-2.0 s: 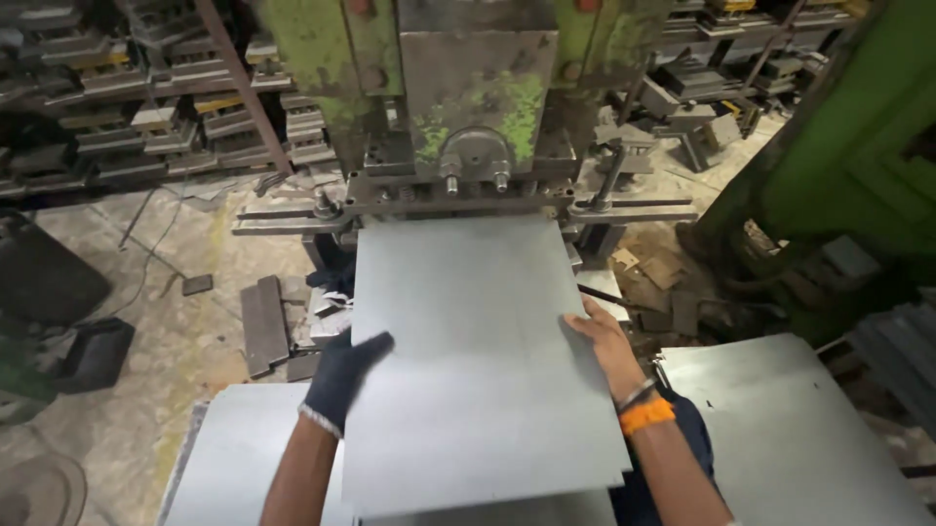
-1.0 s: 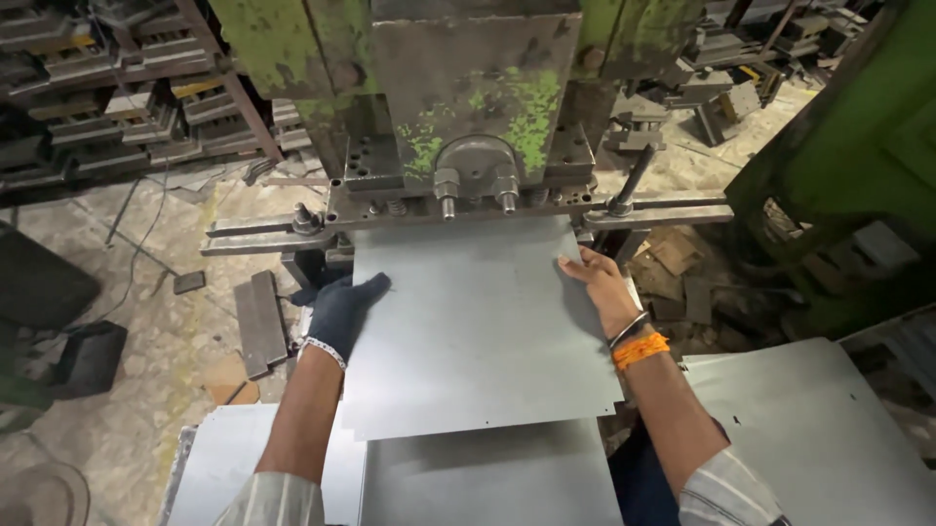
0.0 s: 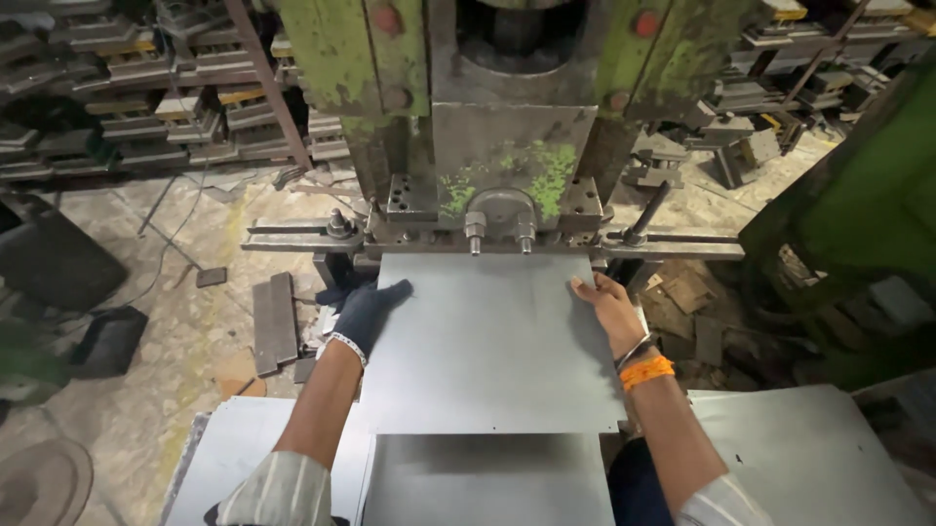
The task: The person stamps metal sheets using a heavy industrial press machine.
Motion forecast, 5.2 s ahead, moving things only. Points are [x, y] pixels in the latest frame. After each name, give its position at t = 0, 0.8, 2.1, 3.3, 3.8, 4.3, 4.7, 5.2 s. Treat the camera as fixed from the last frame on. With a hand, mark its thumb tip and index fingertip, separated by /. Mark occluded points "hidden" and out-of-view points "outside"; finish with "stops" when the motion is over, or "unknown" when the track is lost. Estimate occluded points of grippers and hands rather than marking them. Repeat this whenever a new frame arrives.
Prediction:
grey notched metal sheet: [490, 333] [488, 455] [563, 453] [818, 457] stops
small stack of metal sheets: [487, 484] hidden [601, 496] hidden hidden hidden hidden hidden
grey notched metal sheet: [263, 465] [263, 465] [263, 465] [263, 465] [263, 465] [263, 465] [263, 465] outside
left hand: [406, 286]/[410, 289] [389, 446]/[392, 423] [530, 447]/[497, 383] [643, 446]/[641, 424] [437, 455]/[445, 425] [321, 482]/[327, 463] [128, 448]/[104, 445] [232, 465]/[174, 471]
right hand: [575, 283]/[570, 285] [589, 450]/[590, 408] [705, 448]/[726, 435] unknown

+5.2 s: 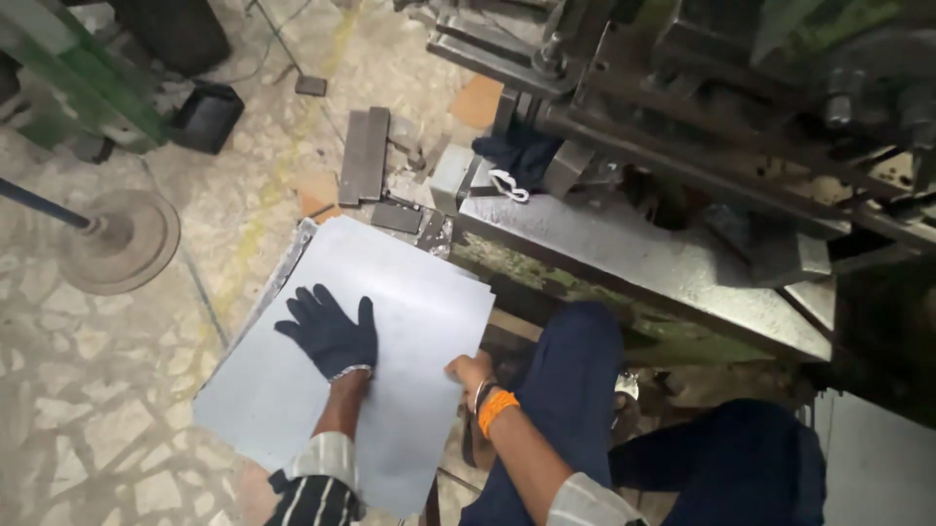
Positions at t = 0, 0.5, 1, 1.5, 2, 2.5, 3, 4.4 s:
grey notched metal sheet: [351, 365] [426, 377] [752, 363] [763, 321] [740, 245] [748, 255] [744, 256] [694, 360]
left hand: [365, 299]/[314, 285] [344, 307]/[326, 335] [566, 274]/[565, 263] [596, 241]/[600, 236] [626, 175]/[620, 174] [632, 183]/[628, 178] [638, 182]/[632, 171] [578, 303]/[581, 284]
right hand: [450, 360]/[456, 358] [493, 342]/[486, 334] [852, 362]/[836, 329] [872, 320]/[847, 297] [841, 259]/[832, 236] [859, 247]/[837, 241] [840, 240]/[832, 252] [807, 374]/[799, 349]

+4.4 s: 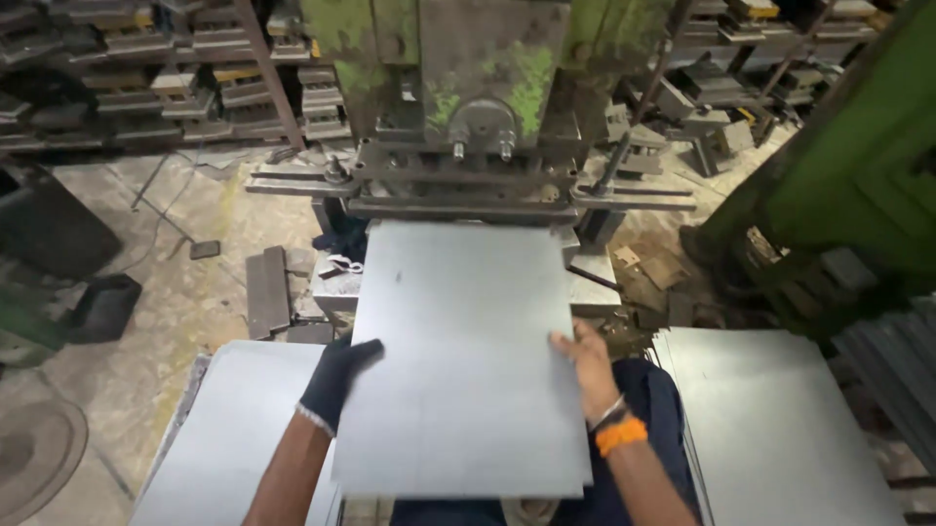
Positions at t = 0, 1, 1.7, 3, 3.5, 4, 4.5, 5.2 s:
grey notched metal sheet: [462, 354] [470, 382] stops
grey notched metal sheet: [241, 435] [241, 435] [250, 471] [259, 385] [459, 320] [487, 304] [467, 268] [462, 267]
left hand: [380, 346]/[385, 332] [342, 360]/[353, 367] [219, 403]/[170, 416] [143, 348]/[144, 355] [379, 326]/[384, 303] [391, 299]/[400, 291] [388, 248]/[392, 244] [389, 243]/[391, 246]
right hand: [552, 336]/[549, 322] [387, 372]/[386, 364] [301, 443]/[294, 431] [371, 388]/[373, 382] [557, 313]/[548, 301] [574, 289]/[567, 279] [547, 244]/[542, 235] [542, 241]/[548, 240]

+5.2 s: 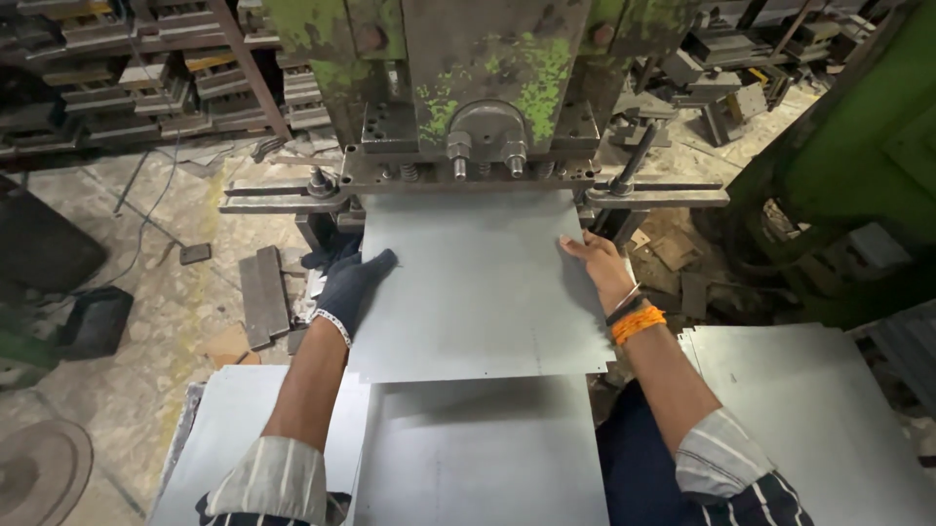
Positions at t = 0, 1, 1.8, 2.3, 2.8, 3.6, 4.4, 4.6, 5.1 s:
grey notched metal sheet: [477, 281] [473, 289] [477, 400] [480, 404] [488, 455] stops
grey notched metal sheet: [256, 450] [256, 450] [256, 450] [256, 450] [225, 524] [129, 496] [457, 363] [478, 330] [469, 274]
left hand: [390, 256]/[392, 257] [389, 262]/[395, 255] [384, 391]/[376, 371] [405, 368]/[367, 332] [275, 411]/[235, 399] [59, 426]/[32, 476] [350, 354]/[366, 345] [390, 321]/[395, 310] [391, 252]/[390, 253]
right hand: [564, 239]/[569, 236] [556, 245]/[554, 241] [564, 377]/[566, 345] [552, 389]/[583, 362] [321, 457]/[314, 433] [301, 438]/[314, 403] [559, 322]/[548, 312] [585, 298]/[570, 293] [564, 238]/[554, 233]

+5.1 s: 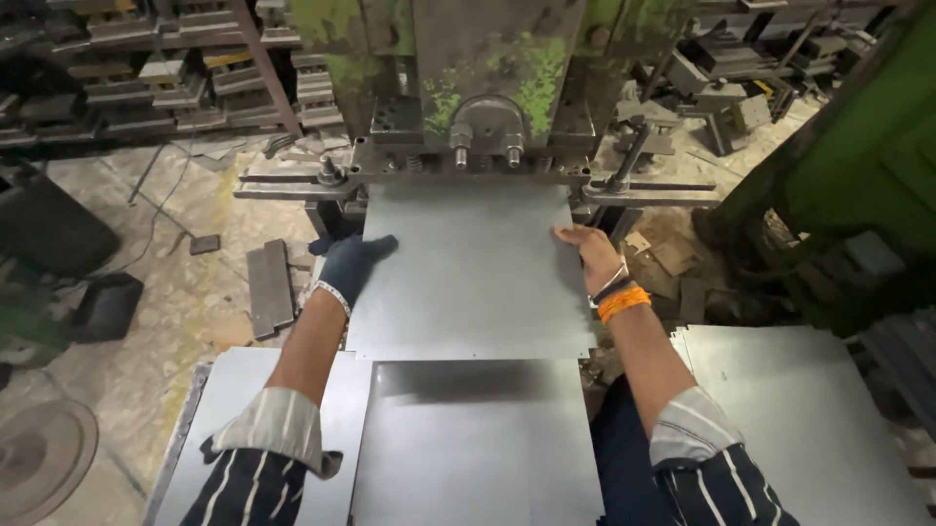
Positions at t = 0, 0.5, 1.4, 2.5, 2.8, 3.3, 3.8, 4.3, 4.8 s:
grey notched metal sheet: [468, 266] [476, 270] [473, 277] [471, 375] stops
grey notched metal sheet: [260, 438] [260, 438] [260, 438] [260, 438] [260, 438] [216, 467] [174, 456] [240, 375] [479, 322]
left hand: [392, 243]/[391, 245] [400, 242]/[393, 245] [397, 242]/[386, 249] [314, 350]/[303, 333] [302, 364]/[299, 354] [226, 407]/[149, 424] [123, 410]/[109, 445] [148, 354]/[168, 352] [397, 306]/[399, 297]
right hand: [563, 234]/[554, 229] [570, 228]/[576, 226] [558, 229]/[556, 234] [530, 323]/[535, 304] [348, 373]/[345, 366] [299, 417]/[302, 408] [299, 405]/[304, 382] [382, 321]/[378, 319] [588, 291]/[573, 280]

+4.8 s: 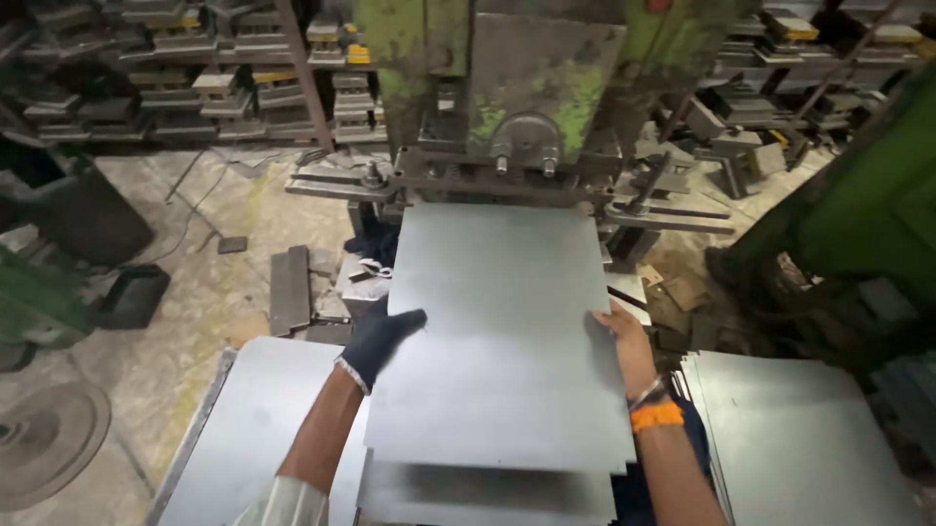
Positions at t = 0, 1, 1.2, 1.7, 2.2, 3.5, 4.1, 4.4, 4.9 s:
grey notched metal sheet: [500, 333] [515, 283] [512, 284] [503, 289] [498, 362] [512, 383] stops
grey notched metal sheet: [263, 435] [263, 435] [263, 435] [263, 435] [263, 435] [263, 435] [290, 475] [273, 465] [302, 395]
left hand: [420, 315]/[422, 306] [443, 247]/[434, 251] [442, 245]/[436, 250] [437, 242]/[431, 251] [424, 337]/[422, 312] [324, 364]/[308, 352] [229, 400]/[184, 420] [206, 391]/[173, 415] [160, 356]/[173, 369]
right hand: [604, 314]/[590, 302] [593, 245]/[584, 244] [591, 247]/[583, 247] [584, 247]/[576, 245] [588, 337]/[586, 317] [362, 378]/[368, 360] [349, 419]/[360, 418] [346, 417]/[357, 408] [356, 386]/[357, 373]

